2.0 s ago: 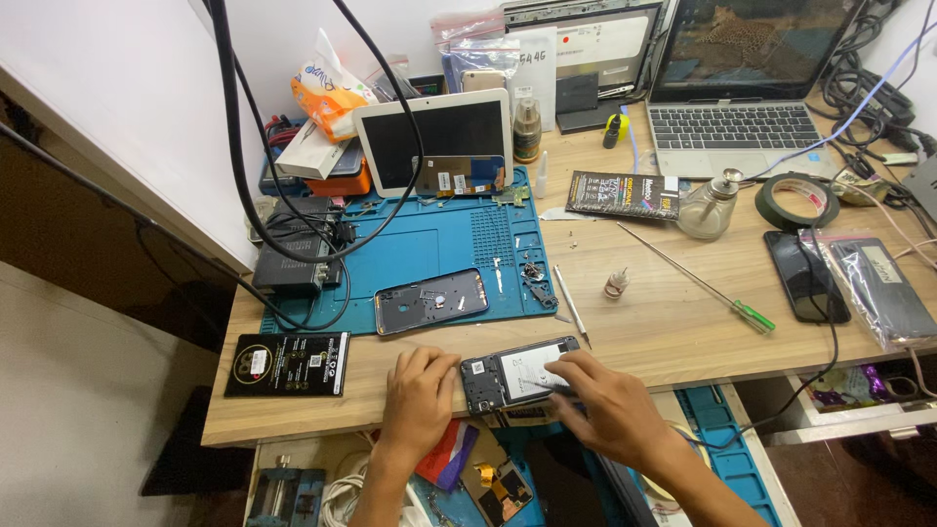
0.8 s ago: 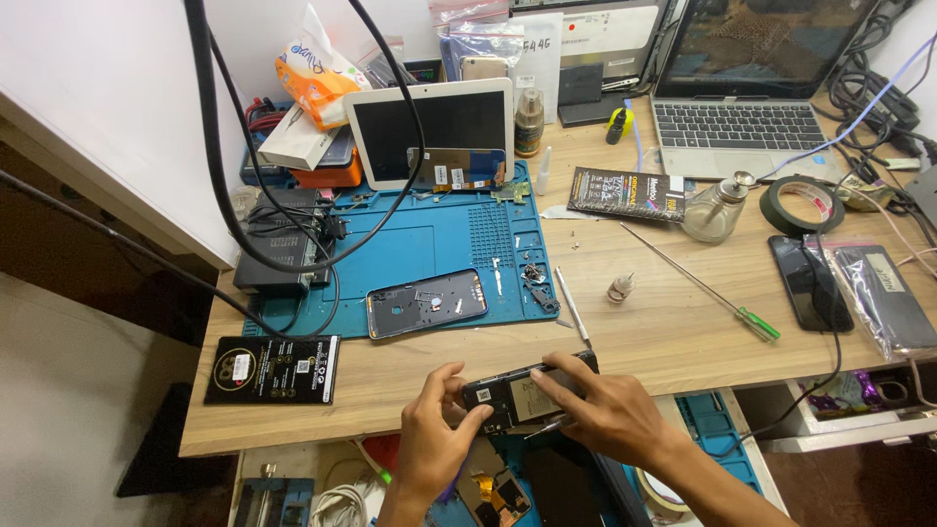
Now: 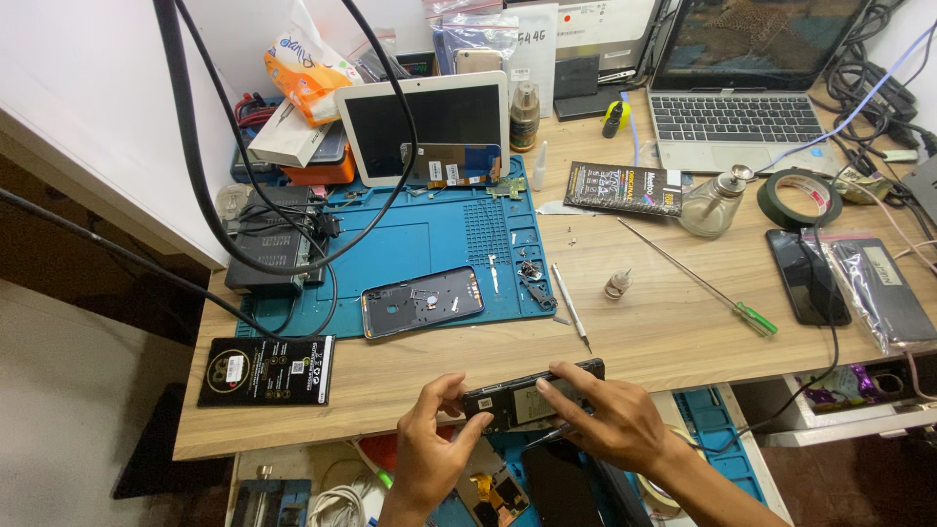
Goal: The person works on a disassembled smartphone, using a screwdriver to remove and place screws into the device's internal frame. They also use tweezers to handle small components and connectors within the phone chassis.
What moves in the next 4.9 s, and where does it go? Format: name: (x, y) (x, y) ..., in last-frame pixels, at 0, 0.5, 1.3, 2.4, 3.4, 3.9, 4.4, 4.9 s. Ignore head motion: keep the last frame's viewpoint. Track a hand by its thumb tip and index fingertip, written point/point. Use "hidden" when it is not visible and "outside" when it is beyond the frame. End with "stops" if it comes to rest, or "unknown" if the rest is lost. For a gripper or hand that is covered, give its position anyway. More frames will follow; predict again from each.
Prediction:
opened black smartphone with white battery: (533, 398) (527, 413) (524, 392) (530, 418) stops
small gray screwdriver with red cap: (553, 435) (552, 438) (548, 403) (538, 403) (518, 404) (542, 364) (535, 362) (539, 371)
left hand: (487, 419)/(462, 376) (470, 410)/(462, 374) (446, 370)/(445, 370) (472, 391)/(470, 392) (464, 390)/(443, 359) (488, 385)/(457, 364) (478, 388)/(452, 363) (485, 397)/(459, 359)
right hand: (557, 411)/(545, 387) (554, 452)/(539, 384) (539, 425)/(530, 361) (544, 414)/(534, 391) (525, 417)/(510, 395) (545, 367)/(549, 347) (521, 375)/(557, 309) (527, 383)/(554, 364)

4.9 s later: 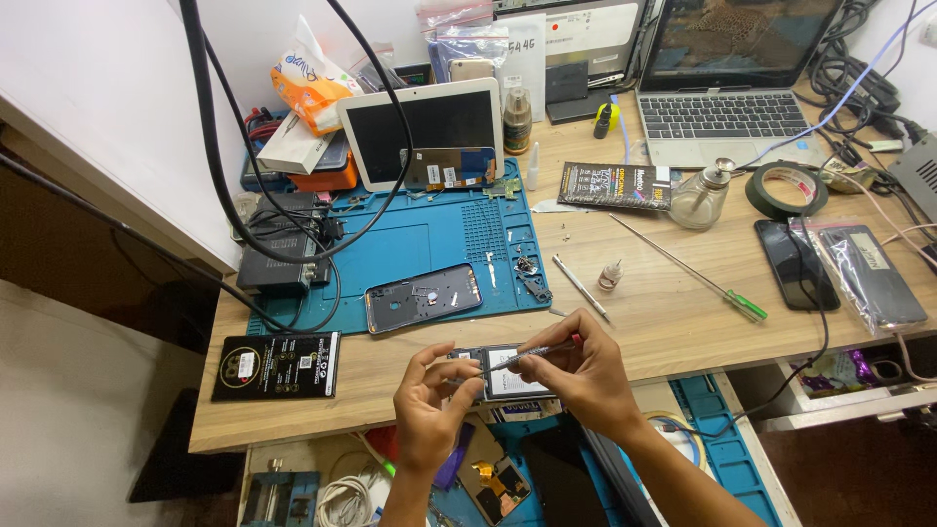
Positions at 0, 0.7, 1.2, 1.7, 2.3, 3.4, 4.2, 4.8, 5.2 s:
small gray screwdriver with red cap: (530, 354) (501, 367) (490, 373) hidden hidden hidden (518, 345) (582, 372) (576, 371)
left hand: (481, 383)/(456, 349) (462, 396)/(482, 384) (465, 417)/(484, 390) (468, 412)/(484, 375) (487, 402)/(483, 376) (489, 409)/(482, 361) (487, 399)/(476, 350) (446, 308)/(440, 313) (439, 297)/(438, 303)
right hand: (519, 366)/(544, 348) (500, 376)/(507, 364) (494, 380)/(497, 368) (479, 372)/(491, 364) (474, 367)/(480, 366) (493, 387)/(496, 360) (524, 353)/(535, 346) (594, 385)/(595, 376) (584, 384)/(583, 370)

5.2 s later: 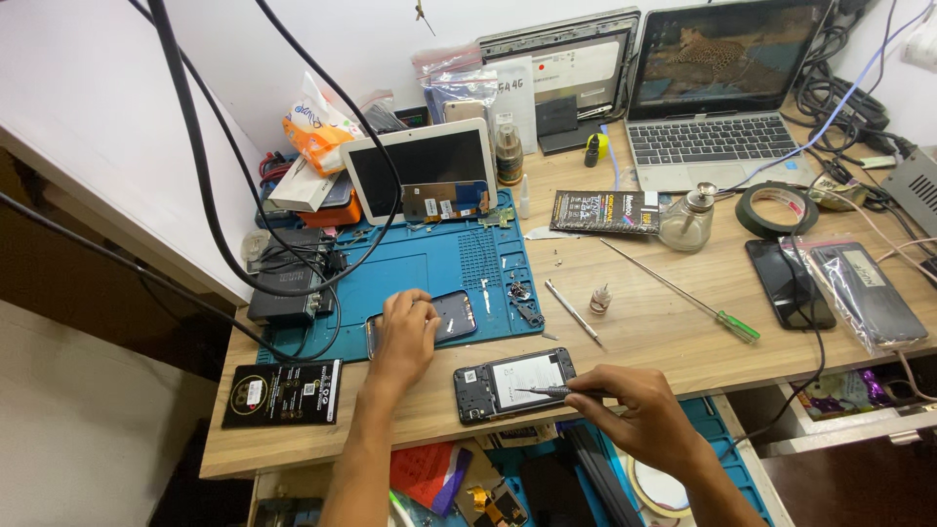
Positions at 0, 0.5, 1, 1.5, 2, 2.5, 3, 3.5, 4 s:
small gray screwdriver with red cap: (561, 391) (519, 385) (508, 388) (510, 390) (495, 382) hidden hidden hidden hidden
left hand: (436, 322)/(435, 327) (466, 385)/(450, 380) (459, 387)/(446, 370) (467, 393)/(453, 366) (450, 408)/(461, 356) (451, 422)/(462, 357) (449, 420)/(457, 363) (445, 423)/(461, 367) (434, 409)/(446, 361)
right hand: (568, 404)/(568, 390) (528, 397)/(526, 382) (513, 398)/(513, 384) (513, 399)/(512, 389) (500, 387)/(505, 379) (476, 379)/(494, 385) (470, 377)/(483, 385) (461, 393)/(472, 398) (445, 389)/(486, 384)

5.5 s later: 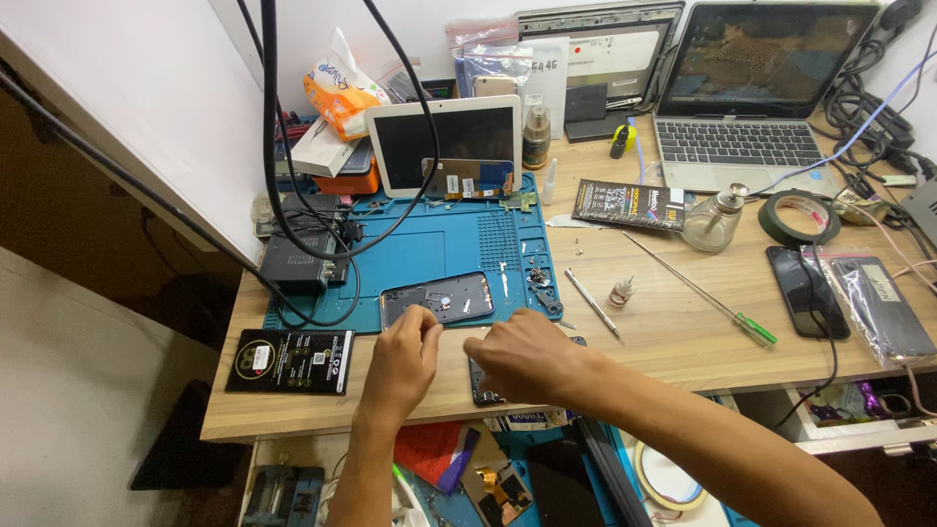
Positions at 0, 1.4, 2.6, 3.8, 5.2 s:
left hand: (438, 328)/(435, 330) (453, 366)/(440, 350) (461, 404)/(481, 384) (460, 394)/(469, 371) (483, 404)/(476, 365)
right hand: (489, 380)/(479, 355) (497, 368)/(497, 358) (485, 363)/(503, 374) (479, 357)/(466, 359) (464, 374)/(493, 370)

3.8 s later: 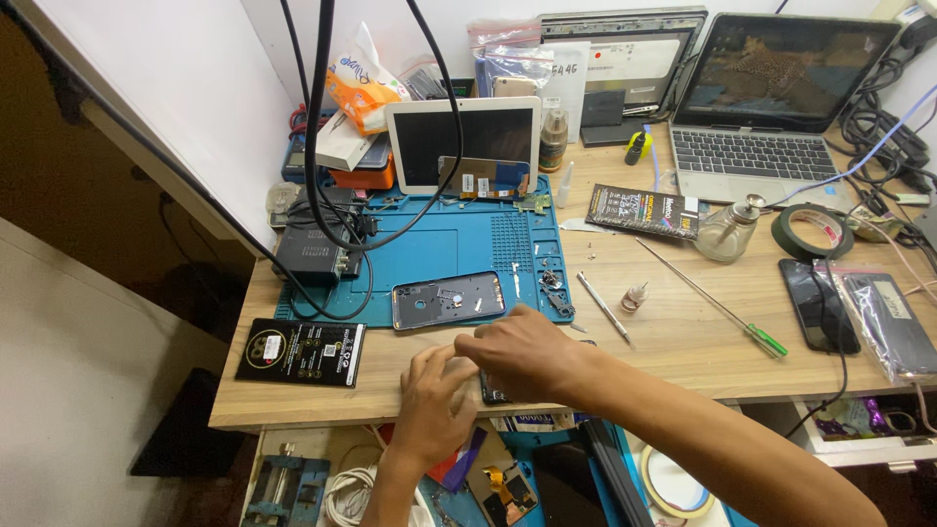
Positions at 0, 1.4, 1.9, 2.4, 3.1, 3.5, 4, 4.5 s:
left hand: (470, 392)/(480, 370) (493, 403)/(487, 364) (492, 402)/(486, 369) (465, 371)/(464, 350) (453, 311)/(450, 313) (449, 303)/(445, 307) (451, 315)/(448, 315) (455, 305)/(456, 308)
right hand: (492, 356)/(479, 357) (476, 372)/(506, 370) (488, 368)/(486, 361) (481, 365)/(501, 359) (491, 372)/(482, 358) (494, 372)/(486, 356) (497, 369)/(486, 356) (529, 331)/(520, 328)

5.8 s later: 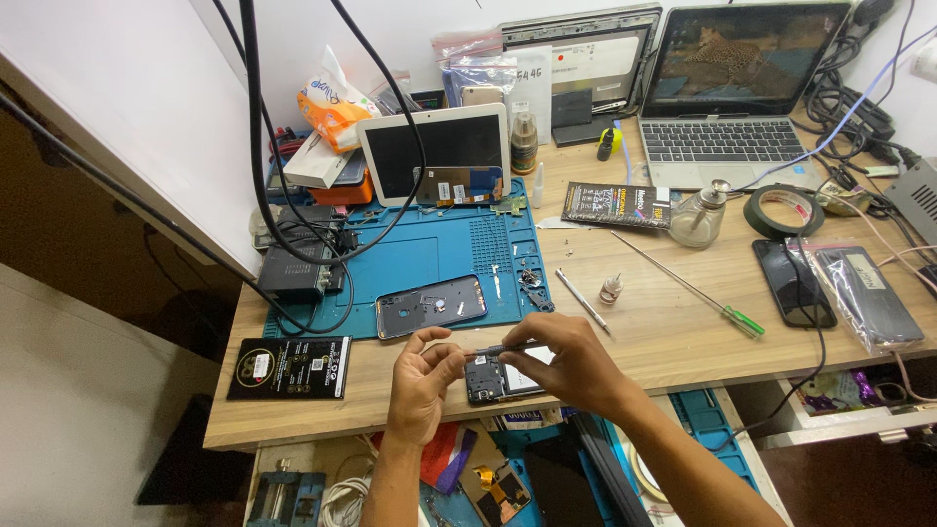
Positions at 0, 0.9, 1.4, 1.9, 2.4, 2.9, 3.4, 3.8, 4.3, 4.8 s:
small gray screwdriver with red cap: (507, 348) hidden hidden hidden hidden hidden hidden hidden (489, 319) (509, 328)
left hand: (460, 356)/(447, 333) (457, 385)/(458, 326) (451, 385)/(454, 328) (419, 315)/(419, 311) (424, 309)/(419, 312) (421, 301)/(417, 308) (418, 311)/(417, 301) (414, 315)/(413, 303) (421, 317)/(419, 304) (465, 330)/(448, 306)
right hand: (502, 361)/(505, 350) (473, 338)/(487, 346) (445, 355)/(490, 352) (463, 353)/(455, 336) (462, 351)/(462, 340) (467, 350)/(463, 340) (462, 349)/(466, 336) (466, 351)/(459, 335) (484, 321)/(476, 322) (511, 336)/(505, 325)

